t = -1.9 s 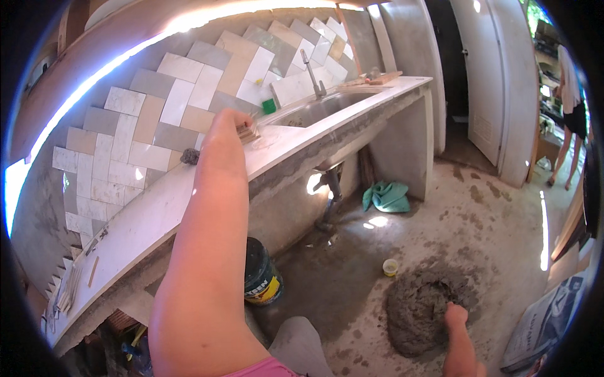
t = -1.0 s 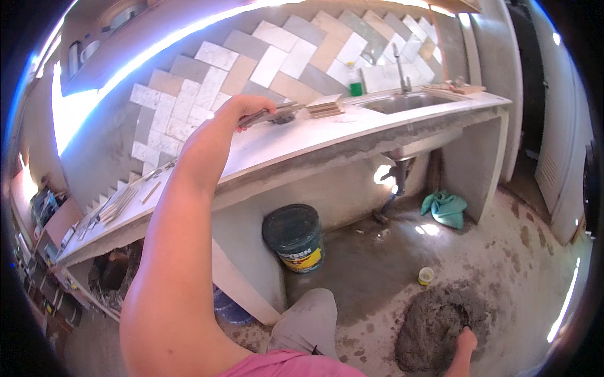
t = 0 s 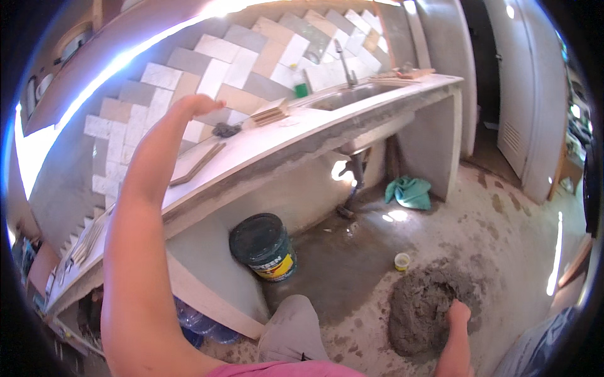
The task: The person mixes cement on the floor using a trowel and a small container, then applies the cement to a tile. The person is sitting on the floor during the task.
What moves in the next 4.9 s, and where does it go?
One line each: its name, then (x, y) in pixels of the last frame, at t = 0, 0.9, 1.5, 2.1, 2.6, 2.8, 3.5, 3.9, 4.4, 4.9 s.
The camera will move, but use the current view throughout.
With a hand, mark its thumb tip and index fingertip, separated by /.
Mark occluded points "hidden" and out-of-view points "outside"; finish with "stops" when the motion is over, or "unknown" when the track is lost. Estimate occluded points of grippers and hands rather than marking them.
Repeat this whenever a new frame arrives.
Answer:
rectangular tile with tan textured back: (268, 108) (262, 105) (299, 23) (458, 249) (416, 259) (417, 260) (408, 244) (419, 252) (408, 269) (414, 274)
metal trowel with dark handle: (453, 296) (443, 296) (442, 302) (449, 308) (441, 325) (434, 324) (438, 318) (446, 313) (427, 329) (445, 310)
left hand: (225, 104)/(209, 108) (258, 97)/(250, 98) (254, 16)/(272, 29) (427, 248)/(459, 253) (397, 259)/(421, 267) (395, 257)/(422, 267) (392, 258)/(415, 246) (405, 275)/(409, 244) (407, 263)/(409, 272) (408, 259)/(420, 277)
right hand: (454, 309)/(455, 307) (442, 310)/(443, 309) (444, 317)/(445, 316) (460, 323)/(460, 321) (444, 335)/(446, 334) (438, 333)/(439, 334) (441, 329)/(443, 330) (450, 329)/(455, 325) (427, 341)/(428, 343) (451, 328)/(448, 329)

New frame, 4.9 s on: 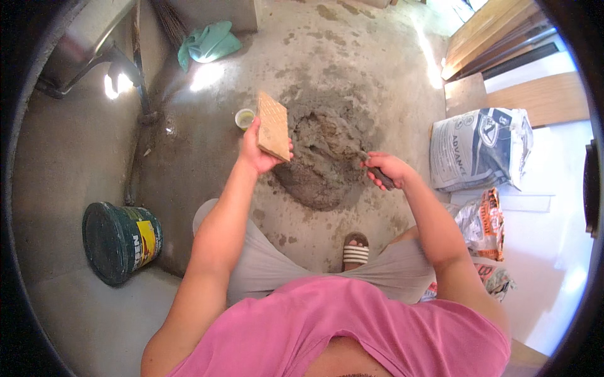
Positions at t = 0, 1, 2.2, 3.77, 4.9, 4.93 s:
rectangular tile with tan textured back: (273, 126) (314, 137) (280, 126) (284, 135) (298, 116) (298, 117)
metal trowel with dark handle: (343, 146) (327, 122) (336, 105) (345, 116) (350, 111) (346, 110)
left hand: (255, 117)/(283, 125) (280, 125)/(321, 122) (252, 122)/(290, 122) (256, 124)/(294, 127) (265, 113)/(304, 108) (265, 112)/(304, 107)
right hand: (366, 162)/(362, 164) (337, 153)/(343, 142) (379, 139)/(379, 126) (387, 137)/(380, 135) (370, 153)/(376, 146) (366, 154)/(372, 146)

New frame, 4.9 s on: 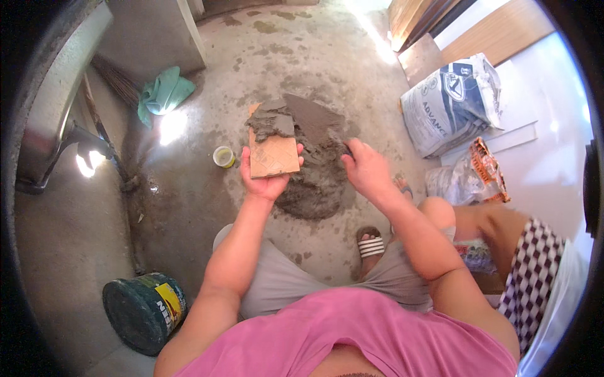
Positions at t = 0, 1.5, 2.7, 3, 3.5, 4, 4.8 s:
rectangular tile with tan textured back: (273, 140) (268, 148) (254, 145) (259, 142) (275, 136) (269, 136) (267, 132)
metal trowel with dark handle: (315, 119) (313, 123) (320, 175) (336, 162) (308, 131) (320, 141) (309, 156)
left hand: (240, 147)/(275, 129) (237, 148)/(271, 136) (232, 147)/(259, 141) (237, 142)/(258, 133) (246, 138)/(272, 121) (239, 141)/(266, 120) (247, 135)/(267, 120)
right hand: (348, 154)/(351, 144) (340, 151)/(340, 142) (343, 179)/(343, 173) (363, 173)/(363, 163) (333, 163)/(336, 148) (333, 169)/(339, 159) (356, 171)/(351, 163)

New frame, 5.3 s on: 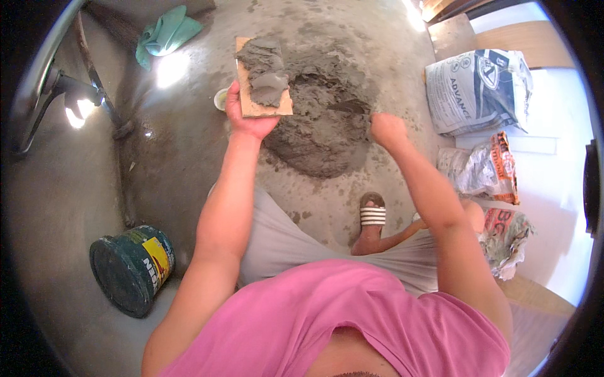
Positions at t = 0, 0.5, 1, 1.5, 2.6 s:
rectangular tile with tan textured back: (262, 78) (273, 78) (268, 77) (285, 77) (292, 84)
metal trowel with dark handle: (351, 107) (346, 144) (361, 109) (321, 88) (325, 105)
left hand: (234, 82)/(259, 62) (241, 83)/(266, 65) (245, 81)/(265, 64) (257, 76)/(289, 57) (272, 79)/(299, 69)
right hand: (375, 126)/(377, 127) (357, 148)/(358, 154) (395, 131)/(384, 132) (334, 133)/(340, 120) (374, 116)/(385, 112)

